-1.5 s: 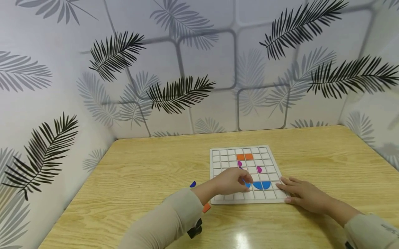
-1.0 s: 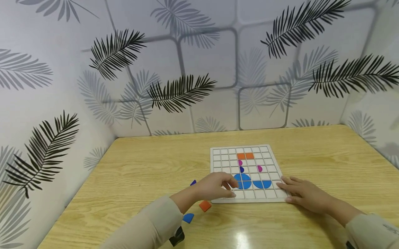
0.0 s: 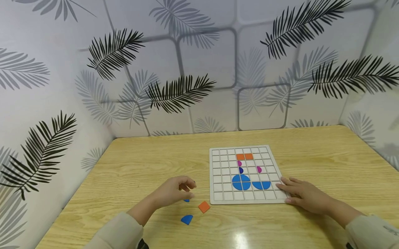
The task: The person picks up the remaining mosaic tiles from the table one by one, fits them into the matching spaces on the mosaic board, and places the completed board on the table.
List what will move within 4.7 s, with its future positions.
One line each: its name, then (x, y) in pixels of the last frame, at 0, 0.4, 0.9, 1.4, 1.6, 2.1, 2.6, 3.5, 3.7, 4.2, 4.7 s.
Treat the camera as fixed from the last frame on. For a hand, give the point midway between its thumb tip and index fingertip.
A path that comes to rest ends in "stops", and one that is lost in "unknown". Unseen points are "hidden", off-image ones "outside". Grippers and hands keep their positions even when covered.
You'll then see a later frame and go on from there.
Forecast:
blue quarter-circle tile: (187, 201) (187, 201) (187, 197) (187, 197) (186, 197) (185, 197) (186, 194) (202, 186) (208, 184) (226, 182) (237, 177)
left hand: (197, 186) (190, 185) (190, 189) (191, 192) (190, 192) (188, 191) (187, 188) (205, 180) (211, 178) (225, 177) (236, 172)

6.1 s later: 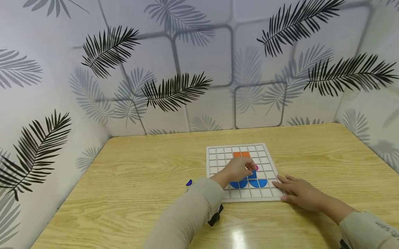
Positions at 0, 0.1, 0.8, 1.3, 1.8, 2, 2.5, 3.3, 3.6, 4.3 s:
left hand: (251, 169) (251, 168) (250, 167) (250, 169) (249, 169) (249, 169) (250, 169) (246, 169) (241, 170) (223, 175)

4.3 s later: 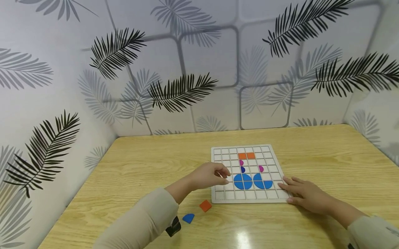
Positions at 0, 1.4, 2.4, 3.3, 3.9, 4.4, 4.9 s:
blue quarter-circle tile: (189, 218) (189, 218) (189, 217) (190, 219) (199, 210) (217, 193) (237, 180)
left hand: (228, 175) (191, 203) (192, 211) (193, 211) (201, 202) (217, 185) (234, 175)

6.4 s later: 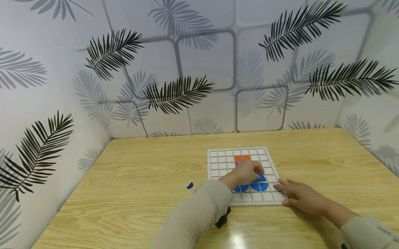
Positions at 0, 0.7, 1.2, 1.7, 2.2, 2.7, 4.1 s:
left hand: (257, 172) (258, 173) (259, 173) (258, 173) (257, 169) (247, 171) (199, 176)

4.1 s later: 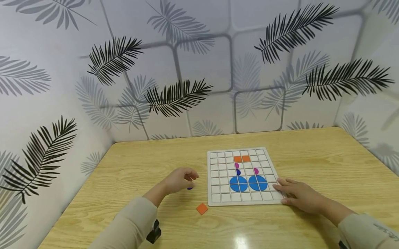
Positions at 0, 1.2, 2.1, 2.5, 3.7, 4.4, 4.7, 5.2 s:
small dark blue semicircle tile: (190, 188) (193, 185) (195, 186) (197, 186) (221, 175) (245, 167) (250, 165) (256, 163)
left hand: (198, 176) (194, 181) (196, 182) (198, 181) (222, 168) (242, 162) (247, 160) (251, 158)

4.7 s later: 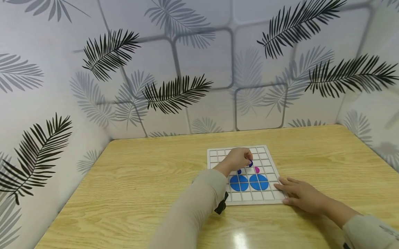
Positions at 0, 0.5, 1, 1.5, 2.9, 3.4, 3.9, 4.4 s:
left hand: (247, 159) (252, 156) (251, 156) (251, 157) (250, 157) (247, 157) (241, 163) (229, 173)

